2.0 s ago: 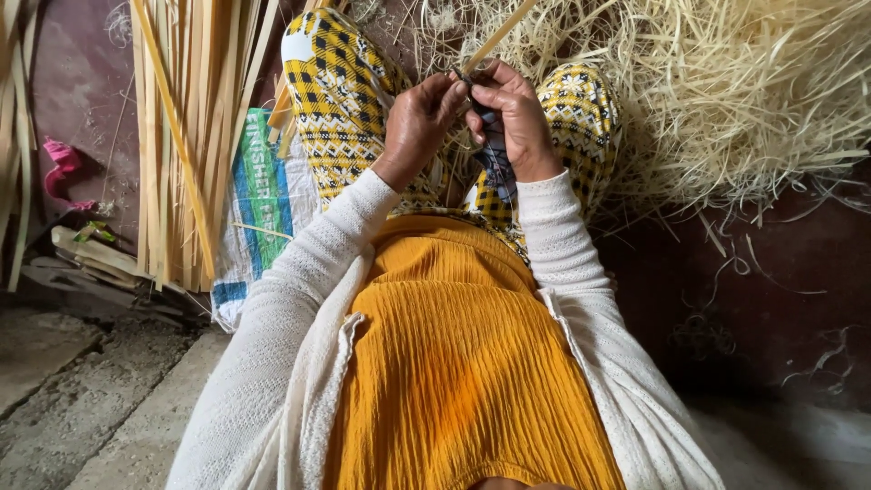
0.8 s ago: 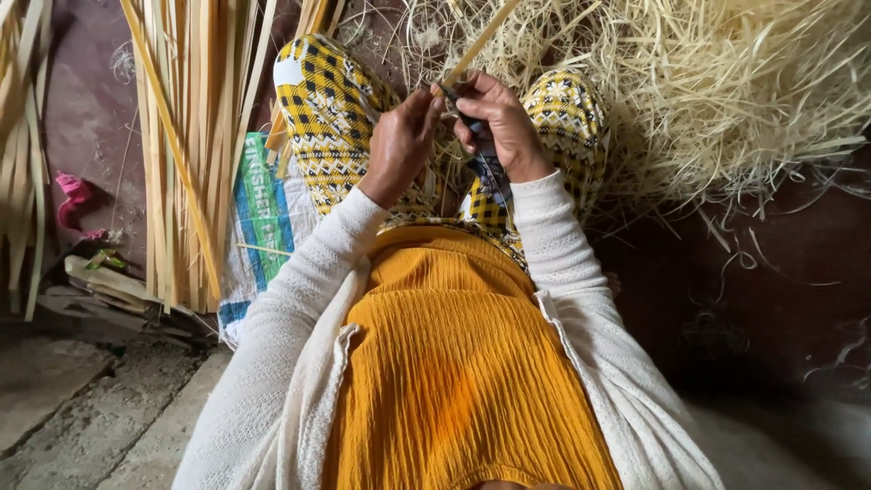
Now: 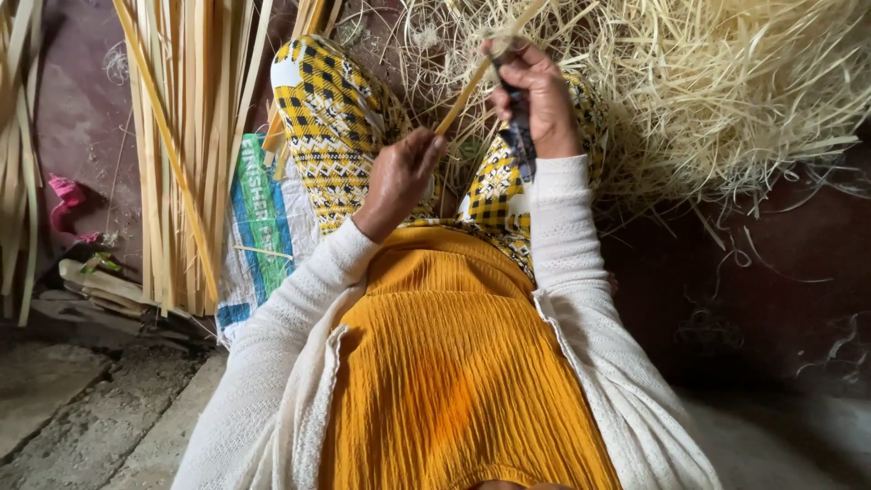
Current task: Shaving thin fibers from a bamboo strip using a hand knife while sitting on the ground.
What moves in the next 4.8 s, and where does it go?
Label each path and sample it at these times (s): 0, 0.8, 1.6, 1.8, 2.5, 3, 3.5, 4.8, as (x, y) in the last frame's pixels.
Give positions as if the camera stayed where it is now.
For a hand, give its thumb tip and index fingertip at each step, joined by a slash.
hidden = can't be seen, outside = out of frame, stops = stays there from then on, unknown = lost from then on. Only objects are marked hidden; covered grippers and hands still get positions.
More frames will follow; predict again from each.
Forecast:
knife with dark cloth-wrapped handle: (516, 116) (556, 99) (527, 129) (493, 150) (481, 151) (509, 132) (520, 120) (518, 109)
thin bamboo strip: (479, 73) (479, 110) (422, 71) (444, 68) (473, 69) (464, 100) (454, 118) hidden
left hand: (441, 143)/(436, 159) (409, 194)/(404, 208) (394, 136)/(405, 144) (418, 123)/(430, 132) (443, 120)/(441, 115) (429, 148)/(430, 153) (414, 172)/(413, 181) (231, 134)/(241, 142)
right hand: (502, 72)/(500, 45) (553, 45)/(555, 23) (523, 68)/(517, 32) (473, 104)/(465, 68) (456, 115)/(450, 100) (487, 95)/(484, 74) (506, 79)/(504, 61) (513, 64)/(510, 38)

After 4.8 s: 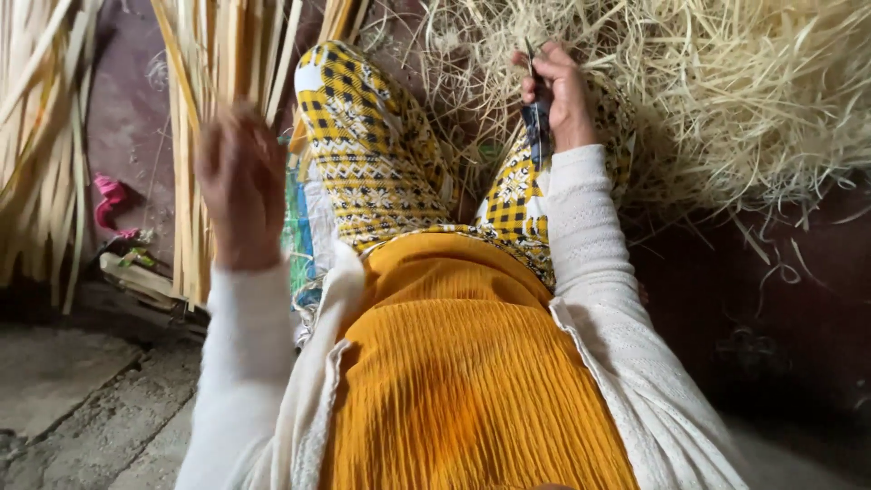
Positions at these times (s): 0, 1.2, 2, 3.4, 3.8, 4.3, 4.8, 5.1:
knife with dark cloth-wrapped handle: (539, 109) (526, 107) (517, 113) (485, 133) stops
thin bamboo strip: hidden (414, 60) (410, 125) (457, 69) (460, 71) stops
left hand: (244, 124)/(254, 132) (352, 56)/(391, 64) (454, 94)/(454, 97) (457, 96)/(469, 98) (460, 94)/(460, 106) (461, 91)/(459, 105) (462, 88)/(464, 69) (464, 89)/(454, 110)
right hand: (534, 62)/(532, 37) (520, 61)/(512, 46) (505, 67)/(496, 47) (460, 95)/(470, 45) (463, 91)/(471, 55) (467, 87)/(469, 65) (463, 89)/(468, 57) (466, 86)/(467, 67)

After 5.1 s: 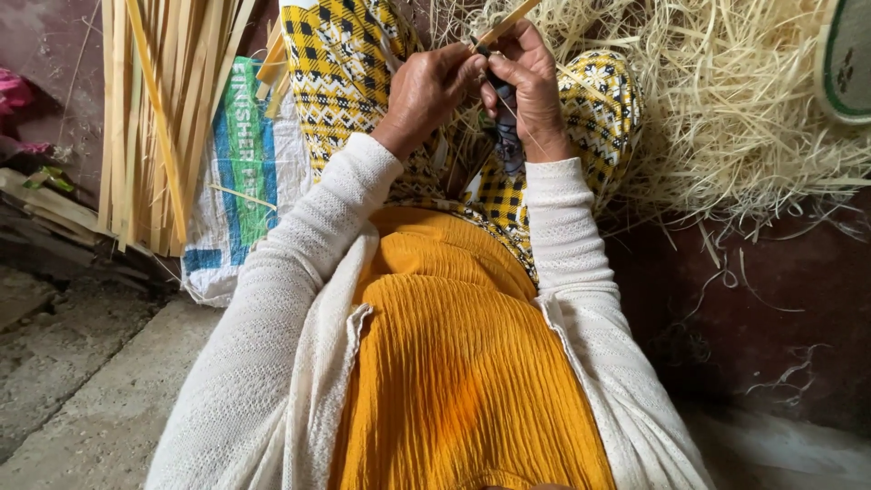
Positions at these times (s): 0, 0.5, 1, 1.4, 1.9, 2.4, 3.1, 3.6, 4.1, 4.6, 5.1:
knife with dark cloth-wrapped handle: (504, 110) (510, 105) (547, 84) (592, 90) (519, 118) (520, 119) (513, 120) (502, 111) stops
thin bamboo strip: (490, 37) (494, 37) (499, 57) (448, 60) (513, 24) (520, 32) (510, 30) (499, 20) stops
left hand: (484, 60)/(466, 80) (492, 58)/(482, 76) (482, 81)/(461, 115) (417, 115)/(417, 140) (497, 45)/(497, 59) (507, 59)/(509, 69) (497, 57)/(491, 75) (489, 56)/(478, 71) (487, 55)/(471, 73) (487, 55)/(477, 72) (490, 55)/(484, 68)
right hand: (487, 57)/(492, 35) (499, 53)/(499, 36) (549, 27)/(550, 14) (616, 19)/(628, 20) (512, 61)/(517, 23) (505, 62)/(513, 33) (499, 63)/(502, 39) (486, 58)/(489, 37) (486, 57)/(490, 34) (485, 55)/(491, 29) (487, 57)/(493, 23)

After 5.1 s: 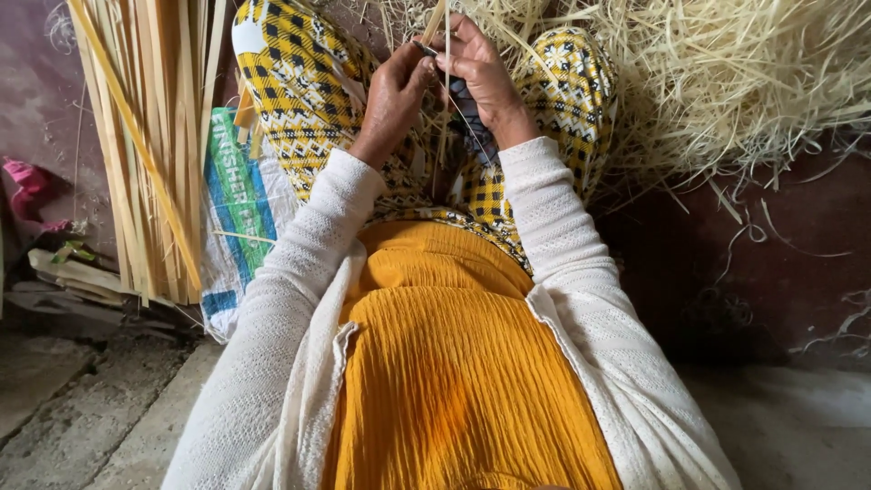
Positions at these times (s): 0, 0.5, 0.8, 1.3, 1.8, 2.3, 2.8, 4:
knife with dark cloth-wrapped handle: (465, 108) (469, 108) (470, 106) (472, 106) (472, 104) (480, 94) (516, 72) (455, 116)
thin bamboo strip: (431, 27) (436, 26) (437, 23) (440, 26) (443, 22) (442, 29) (436, 70) (427, 31)
left hand: (433, 58)/(432, 71) (436, 61)/(433, 74) (441, 63)/(438, 38) (443, 60)/(449, 50) (445, 57)/(443, 68) (434, 57)/(440, 77) (400, 127)/(410, 135) (409, 67)/(428, 58)
right hand: (435, 59)/(433, 24) (441, 53)/(437, 40) (438, 52)/(430, 31) (439, 53)/(434, 25) (445, 49)/(442, 39) (461, 30)/(454, 14) (510, 10)/outside (424, 73)/(424, 20)

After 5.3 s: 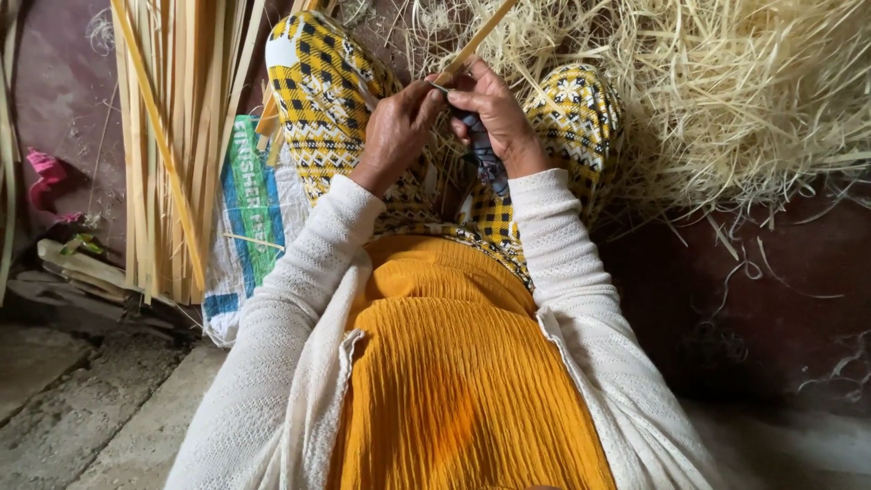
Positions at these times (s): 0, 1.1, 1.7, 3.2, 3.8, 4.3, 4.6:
knife with dark cloth-wrapped handle: (476, 136) (491, 121) (526, 104) (507, 102) (570, 77) (471, 131) (460, 140)
thin bamboo strip: (463, 57) (451, 76) (432, 126) (450, 88) (427, 113) (425, 65) (428, 64)
left hand: (439, 91)/(441, 84) (435, 103)/(431, 129) (413, 152)/(410, 179) (427, 118)/(431, 127) (399, 150)/(408, 154) (415, 91)/(428, 103) (427, 103)/(433, 105)
right hand: (449, 96)/(445, 62) (469, 77)/(468, 67) (520, 46)/(512, 24) (494, 59)/(495, 43) (585, 24)/(587, 11) (453, 83)/(450, 46) (437, 96)/(443, 51)

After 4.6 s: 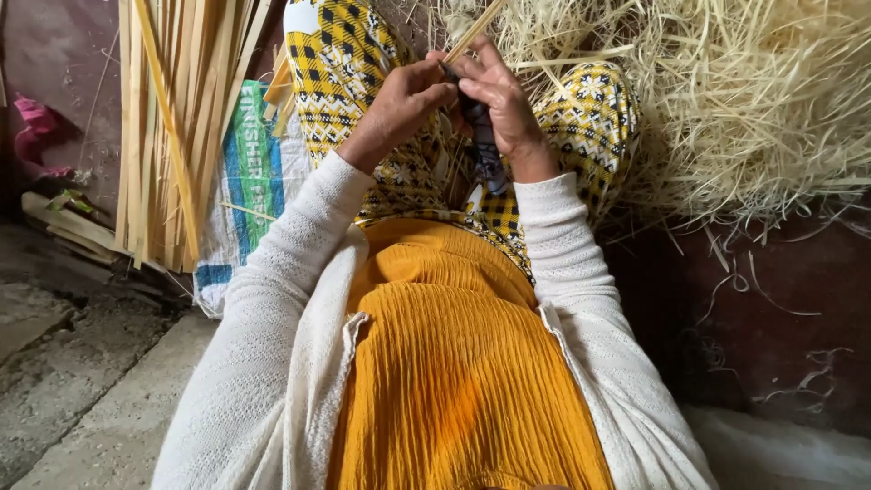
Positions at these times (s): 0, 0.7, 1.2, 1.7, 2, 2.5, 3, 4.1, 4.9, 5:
knife with dark cloth-wrapped handle: (480, 129) (483, 132) (487, 126) (530, 95) (600, 75) (495, 122) (485, 126) (513, 114) (543, 94) (549, 92)
thin bamboo strip: (459, 48) (462, 53) (469, 50) (416, 116) (440, 95) (461, 49) (462, 54) (454, 86) (442, 107) (442, 109)
left hand: (454, 88)/(458, 91) (459, 81)/(456, 92) (469, 76)/(452, 101) (458, 97)/(445, 129) (433, 111)/(433, 137) (456, 85)/(457, 85) (452, 83)/(456, 85) (457, 97)/(461, 112) (453, 105)/(457, 119) (453, 108)/(454, 122)
right hand: (462, 81)/(472, 35) (459, 83)/(463, 57) (471, 75)/(475, 63) (531, 38)/(532, 13) (624, 24)/(631, 4) (476, 79)/(481, 45) (458, 85)/(455, 54) (495, 72)/(493, 51) (534, 44)/(534, 22) (541, 42)/(541, 17)

